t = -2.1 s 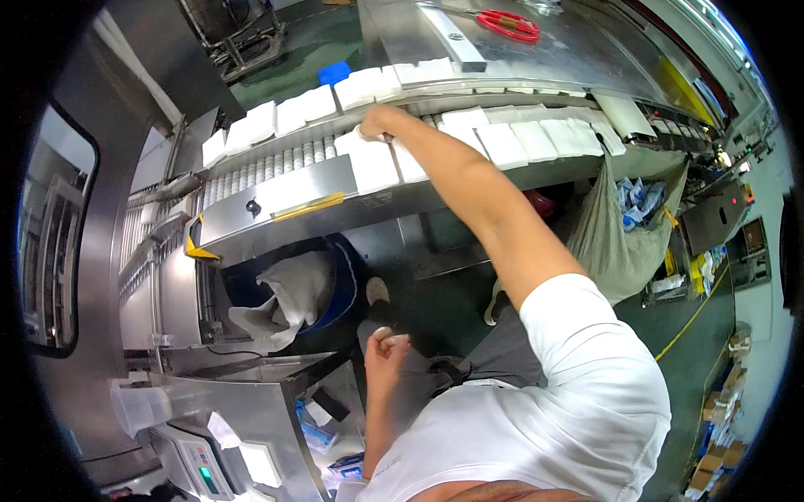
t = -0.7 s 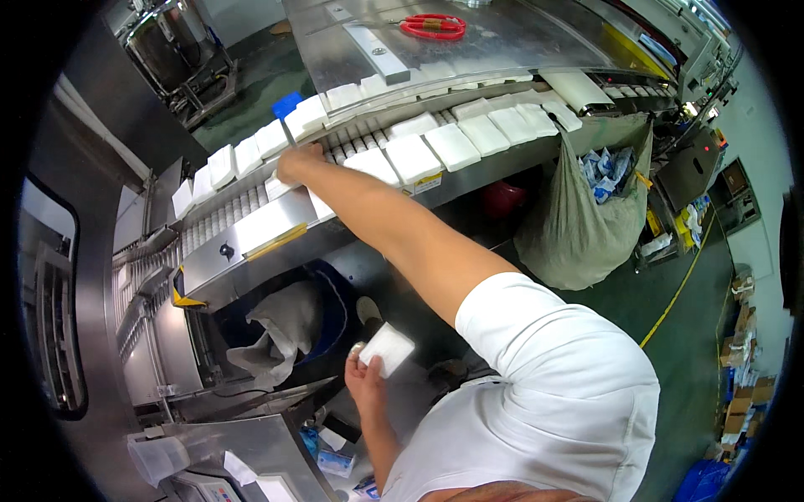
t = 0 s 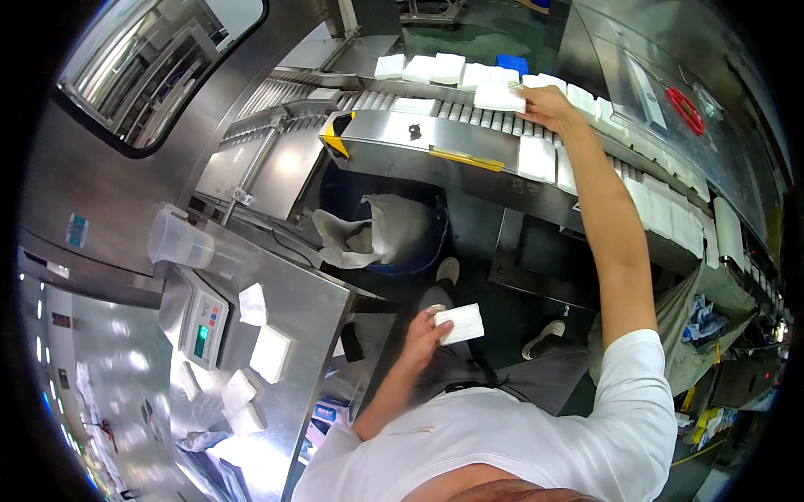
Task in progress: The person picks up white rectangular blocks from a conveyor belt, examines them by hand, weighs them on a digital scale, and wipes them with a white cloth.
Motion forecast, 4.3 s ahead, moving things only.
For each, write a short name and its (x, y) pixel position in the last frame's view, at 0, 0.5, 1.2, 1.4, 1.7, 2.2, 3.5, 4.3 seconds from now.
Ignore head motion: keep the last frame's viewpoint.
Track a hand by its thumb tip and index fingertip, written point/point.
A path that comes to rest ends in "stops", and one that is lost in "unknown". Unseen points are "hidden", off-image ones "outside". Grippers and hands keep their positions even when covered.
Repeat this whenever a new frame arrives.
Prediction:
white folded wipe stack: (460, 324) (461, 315) (524, 253) (543, 242) (582, 126) hidden hidden hidden
white folded wipe stack: (499, 97) (508, 80) hidden hidden hidden hidden hidden hidden
white folded wipe stack: (271, 353) (271, 353) (271, 353) (271, 353) (271, 353) (271, 353) (268, 355) (395, 352)
left hand: (449, 323)/(445, 310) (450, 319)/(444, 299) (514, 260)/(498, 225) (531, 247)/(511, 215) (506, 254)/(489, 227) (492, 308)/(481, 284) (260, 363)/(241, 355) (374, 361)/(356, 328)
right hand: (514, 88)/(516, 94) (499, 85)/(518, 88) (542, 269)/(538, 241) (564, 246)/(558, 231) (598, 127)/(593, 132) (647, 238)/(647, 230) (416, 332)/(407, 326) (403, 362)/(399, 348)

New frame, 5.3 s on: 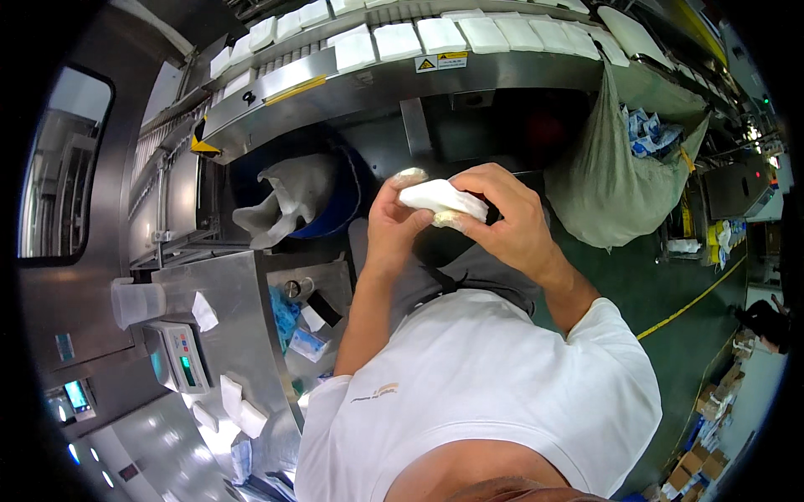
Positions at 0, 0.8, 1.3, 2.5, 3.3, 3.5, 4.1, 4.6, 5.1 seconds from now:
white folded wipe stack: (442, 200) (448, 200) (554, 4) hidden hidden hidden hidden hidden hidden
white folded wipe stack: (231, 394) (231, 394) (231, 394) (231, 394) (206, 361) (250, 303) (338, 231) (346, 214) (360, 212)
left hand: (433, 214)/(419, 176) (439, 214)/(419, 173) (394, 223)/(375, 197) (247, 388)/(215, 392) (202, 370)/(188, 356) (241, 317)/(226, 289) (326, 252)/(311, 221) (343, 231)/(323, 215) (355, 225)/(341, 201)
right hand: (454, 218)/(457, 185) (472, 207)/(465, 189) (563, 10)/(564, 12) (423, 159)/(408, 156) (362, 262)/(343, 250) (315, 312)/(285, 274) (372, 208)/(361, 208) (378, 251)/(380, 185) (404, 232)/(403, 179)

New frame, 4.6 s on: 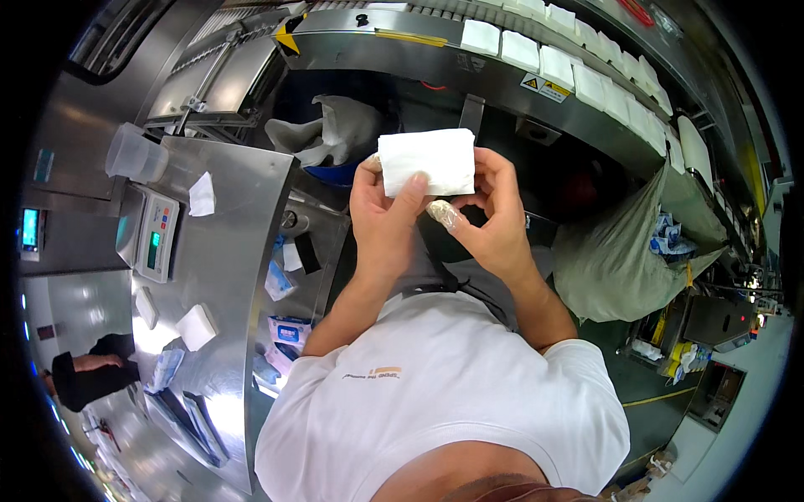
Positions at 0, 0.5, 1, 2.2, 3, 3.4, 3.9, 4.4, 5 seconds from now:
white folded wipe stack: (427, 163) (445, 167) (450, 163) (525, 212) (541, 222) (533, 179) (525, 209) (523, 190) (512, 169)
left hand: (420, 176)/(400, 154) (438, 176)/(425, 150) (447, 170)/(426, 148) (491, 202)/(504, 189) (517, 226)/(516, 190) (523, 207)/(506, 158) (515, 232)/(517, 189) (521, 221)/(524, 182) (519, 201)/(516, 167)
right hand: (440, 212)/(469, 155) (474, 206)/(500, 160) (524, 179)/(538, 169) (524, 235)/(531, 180) (566, 246)/(570, 210) (576, 264)/(605, 177) (553, 217)/(557, 208) (547, 209)/(560, 195) (531, 208)/(541, 197)

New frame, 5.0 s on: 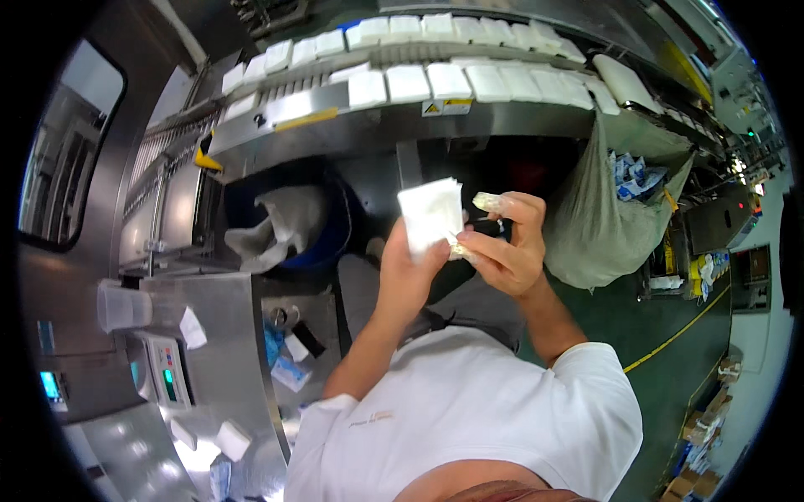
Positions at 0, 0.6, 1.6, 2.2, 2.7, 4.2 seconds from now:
white folded wipe stack: (432, 215) (419, 223) (364, 244) (350, 314) (339, 267) (341, 253)
single folded white wipe: hidden hidden (403, 222) (224, 294) (234, 304) (234, 304)
left hand: (451, 242)/(438, 209) (435, 252)/(416, 210) (380, 266)/(362, 231) (347, 325)/(347, 301) (340, 277)/(335, 254) (352, 279)/(347, 239)
right hand: (466, 243)/(466, 233) (460, 227)/(473, 190) (401, 237)/(400, 203) (216, 278)/(205, 270) (350, 243)/(330, 218) (381, 279)/(386, 271)

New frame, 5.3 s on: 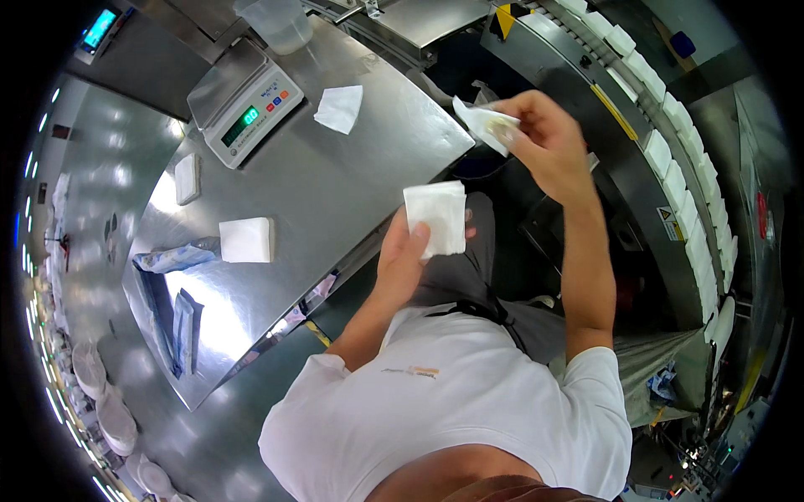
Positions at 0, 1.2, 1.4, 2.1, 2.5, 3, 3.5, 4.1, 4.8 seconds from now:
white folded wipe stack: (436, 217) (596, 281) (593, 295) (476, 253) (515, 265) (478, 253) (493, 195) (610, 288) (644, 359)
wrinkled white wipe: (339, 108) (339, 108) (339, 108) (339, 108) (339, 108) (341, 108) (526, 267) (624, 297) hidden
left hand: (423, 221)/(439, 193) (580, 277)/(588, 258) (582, 295)/(590, 279) (475, 256)/(482, 234) (508, 271)/(517, 259) (475, 261)/(485, 244) (476, 198)/(491, 183) (597, 281)/(607, 262) (633, 361)/(635, 347)
right hand: (499, 130)/(500, 117) (605, 289)/(631, 259) (607, 292)/(624, 270) (518, 140)/(521, 132) (534, 125)/(528, 110) (352, 96)/(355, 87) (547, 247)/(542, 214) (629, 303)/(652, 289) (661, 359)/(669, 348)

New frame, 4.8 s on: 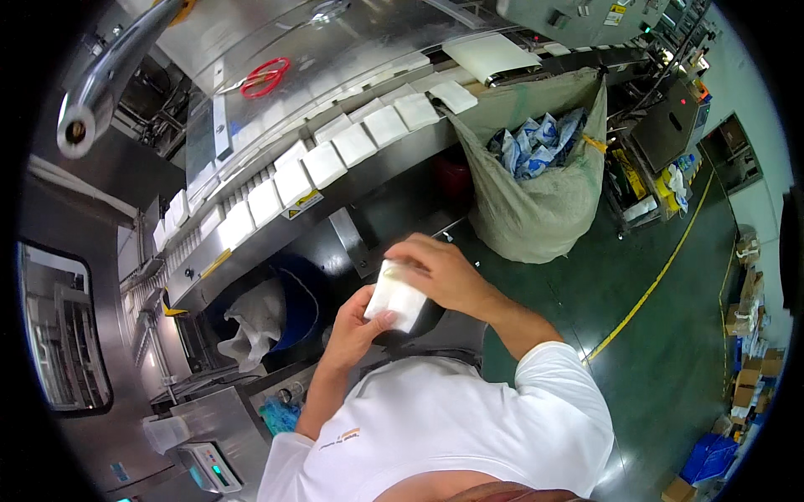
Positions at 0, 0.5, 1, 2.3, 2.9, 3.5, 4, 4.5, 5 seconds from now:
white folded wipe stack: (397, 296) (469, 246) (463, 230) (487, 250) (585, 189) (629, 186) (641, 180) (617, 314) (504, 357)
small crumpled white wipe: hidden hidden hidden hidden hidden hidden (618, 47) (601, 200) (441, 274)
left hand: (395, 312)/(394, 292) (447, 269)/(433, 242) (449, 240)/(446, 238) (446, 240)/(435, 233) (588, 191)/(583, 183) (631, 183)/(621, 181) (645, 179)/(632, 175) (620, 313)/(606, 299) (510, 356)/(485, 347)
right hand: (402, 272)/(394, 257) (484, 243)/(491, 225) (472, 240)/(490, 218) (498, 242)/(513, 232) (603, 133)/(594, 125) (579, 49)/(580, 46) (625, 51)/(618, 47) (609, 193)/(591, 197) (443, 268)/(438, 276)

